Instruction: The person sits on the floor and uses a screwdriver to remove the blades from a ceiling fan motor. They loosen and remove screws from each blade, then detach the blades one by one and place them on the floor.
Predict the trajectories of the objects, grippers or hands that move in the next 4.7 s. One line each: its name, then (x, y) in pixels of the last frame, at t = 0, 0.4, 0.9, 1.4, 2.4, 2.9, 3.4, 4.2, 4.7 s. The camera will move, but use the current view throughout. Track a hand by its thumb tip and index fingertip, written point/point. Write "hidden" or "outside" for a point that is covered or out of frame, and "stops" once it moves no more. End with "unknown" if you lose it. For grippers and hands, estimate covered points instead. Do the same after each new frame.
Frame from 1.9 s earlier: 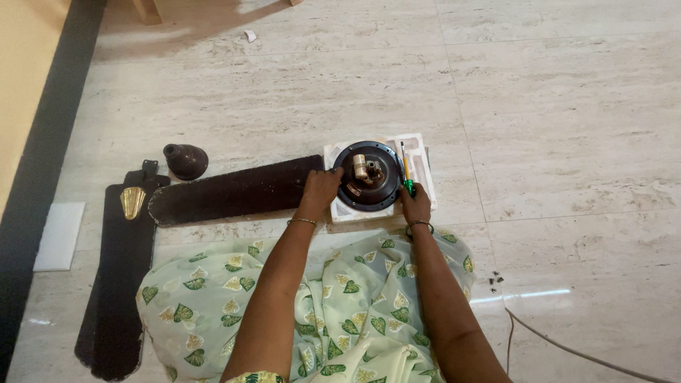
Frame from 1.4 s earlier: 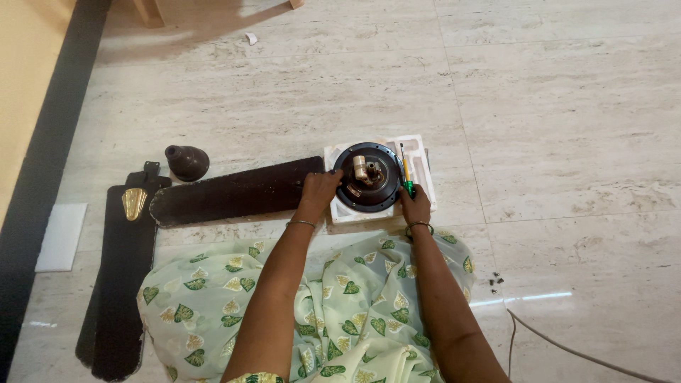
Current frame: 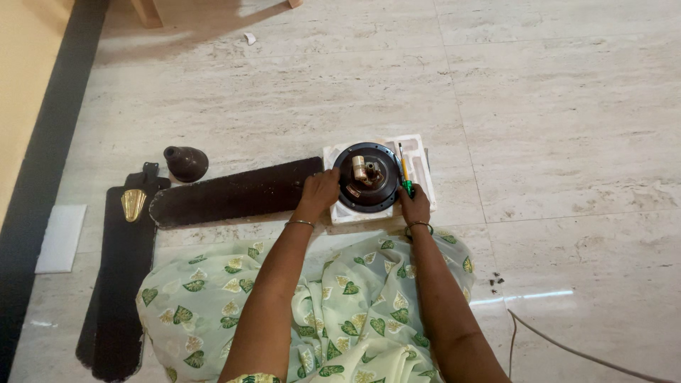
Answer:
left hand: (335, 184)/(333, 177) (339, 182)/(333, 176) (337, 180)/(334, 178) (335, 183)/(333, 177) (332, 184)/(332, 176) (335, 177)/(331, 180) (321, 162)/(324, 163) (330, 172)/(328, 168) (332, 172)/(332, 168)

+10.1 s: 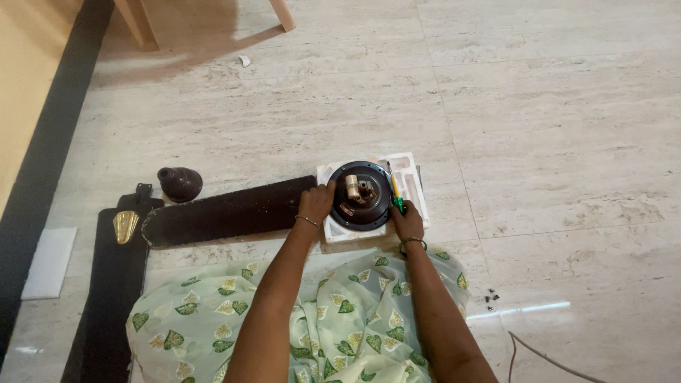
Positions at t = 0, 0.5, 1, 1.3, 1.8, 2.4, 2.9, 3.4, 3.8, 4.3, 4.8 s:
green-handled screwdriver: (396, 194) (400, 193) (396, 209) (369, 244) (298, 303) (302, 296) (313, 314) stops
round black fan motor: (361, 195) (361, 195) (361, 195) (361, 195) (361, 195) (361, 195) (361, 195) (361, 195) (358, 212) (356, 219) (353, 220)
dark brown fan blade: (232, 213) (232, 213) (232, 213) (232, 213) (232, 213) (232, 213) (232, 213) (232, 213) (226, 224) stops
white foam packing block: (372, 198) (372, 198) (372, 198) (372, 198) (372, 198) (372, 198) (372, 198) (372, 198) (370, 214) (369, 220) (366, 220)
left hand: (326, 192)/(327, 188) (331, 187)/(327, 195) (299, 255)/(301, 257) (291, 262)/(296, 257) (297, 273)/(304, 269) (348, 267)/(352, 255) (339, 243)/(339, 233) (338, 243)/(338, 235) (334, 259)/(331, 251) (303, 246)/(286, 237) (272, 230)/(269, 227)
right hand: (392, 205)/(399, 205) (392, 206)/(399, 206) (392, 206)/(399, 206) (385, 214)/(392, 211) (339, 267)/(340, 257) (348, 242)/(343, 247) (496, 266)/(492, 256) (491, 299)/(491, 289) (490, 287)/(500, 277) (409, 220)/(422, 211) (407, 216)/(424, 215)

